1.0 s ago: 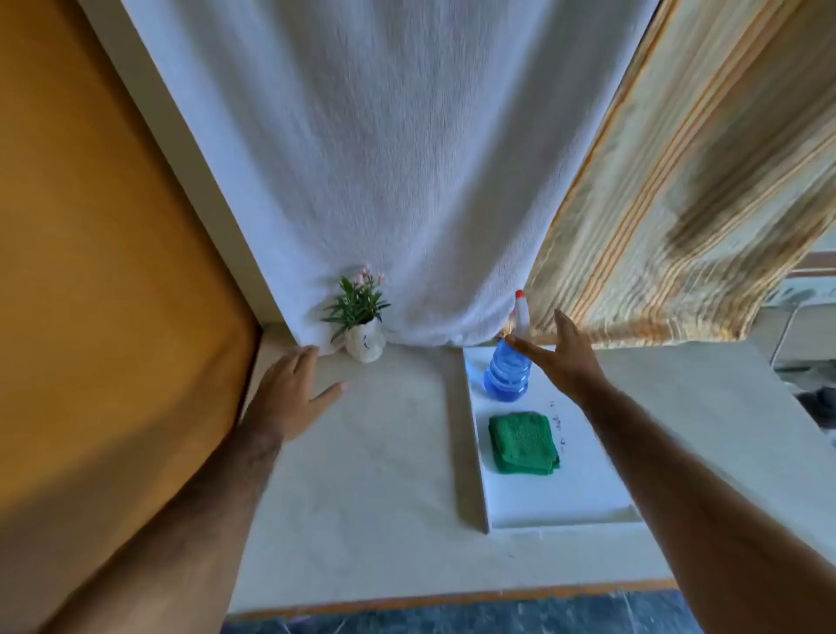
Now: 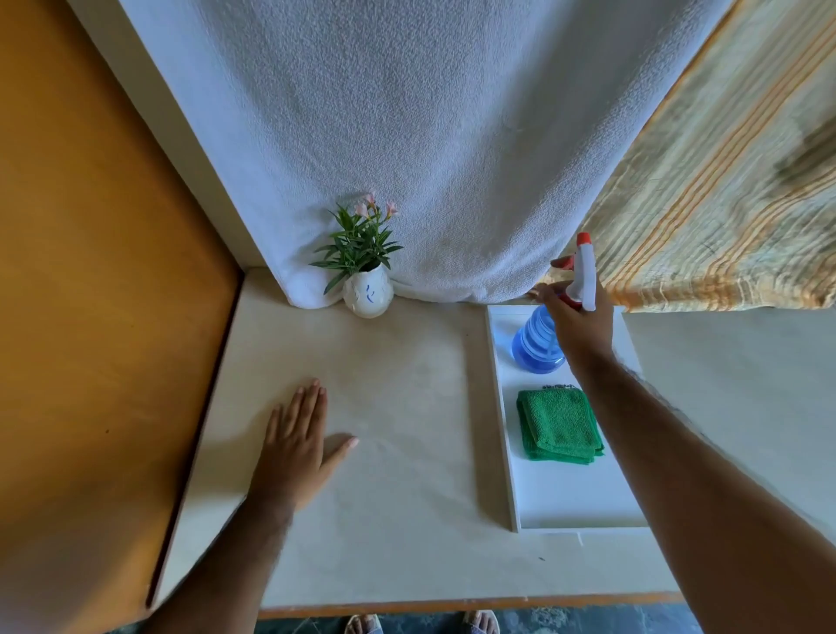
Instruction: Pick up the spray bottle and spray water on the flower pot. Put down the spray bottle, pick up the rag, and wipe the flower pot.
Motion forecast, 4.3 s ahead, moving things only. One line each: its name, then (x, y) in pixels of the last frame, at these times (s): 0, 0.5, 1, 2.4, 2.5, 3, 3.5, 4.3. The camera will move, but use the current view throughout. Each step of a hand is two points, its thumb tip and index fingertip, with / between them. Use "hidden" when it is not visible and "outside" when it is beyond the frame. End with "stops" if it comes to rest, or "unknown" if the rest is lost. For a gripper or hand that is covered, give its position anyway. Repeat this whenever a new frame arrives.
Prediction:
blue spray bottle: (551, 324) (488, 318) (427, 379) (424, 383) (425, 382) (496, 319) (545, 323) (557, 320)
right hand: (543, 292)/(553, 265) (464, 271)/(461, 229) (389, 325)/(391, 340) (380, 325)/(391, 334) (384, 324)/(393, 329) (496, 259)/(498, 260) (545, 264)/(564, 255) (535, 438)/(558, 398)

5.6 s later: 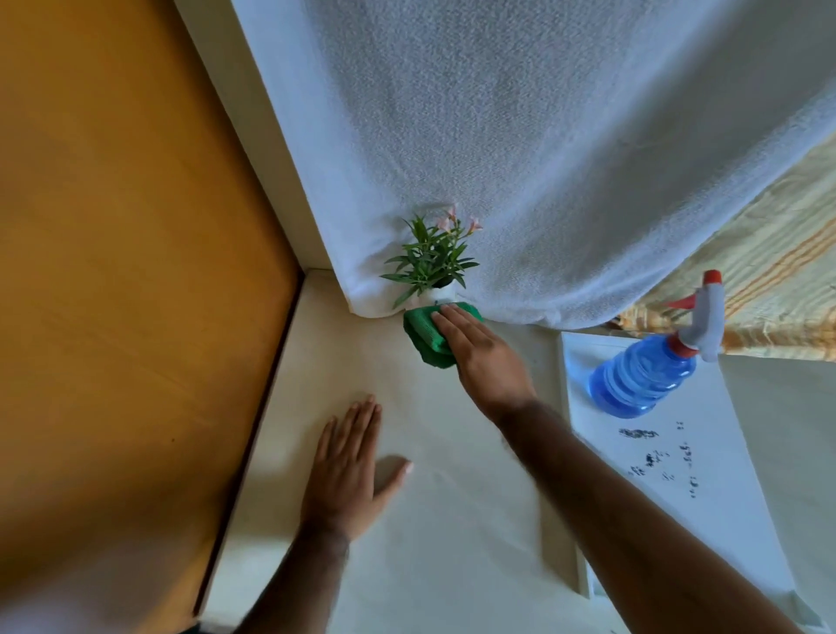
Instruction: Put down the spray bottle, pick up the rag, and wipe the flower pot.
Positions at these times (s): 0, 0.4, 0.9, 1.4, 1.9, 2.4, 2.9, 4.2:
folded green rag: (439, 332) (434, 325) (427, 324) (427, 324) (429, 330) (434, 341) (437, 329) (642, 485)
right hand: (465, 353)/(448, 316) (455, 346)/(438, 316) (441, 336)/(426, 319) (444, 333)/(425, 319) (443, 336)/(426, 326) (460, 353)/(433, 334) (463, 342)/(437, 324) (669, 525)/(640, 465)

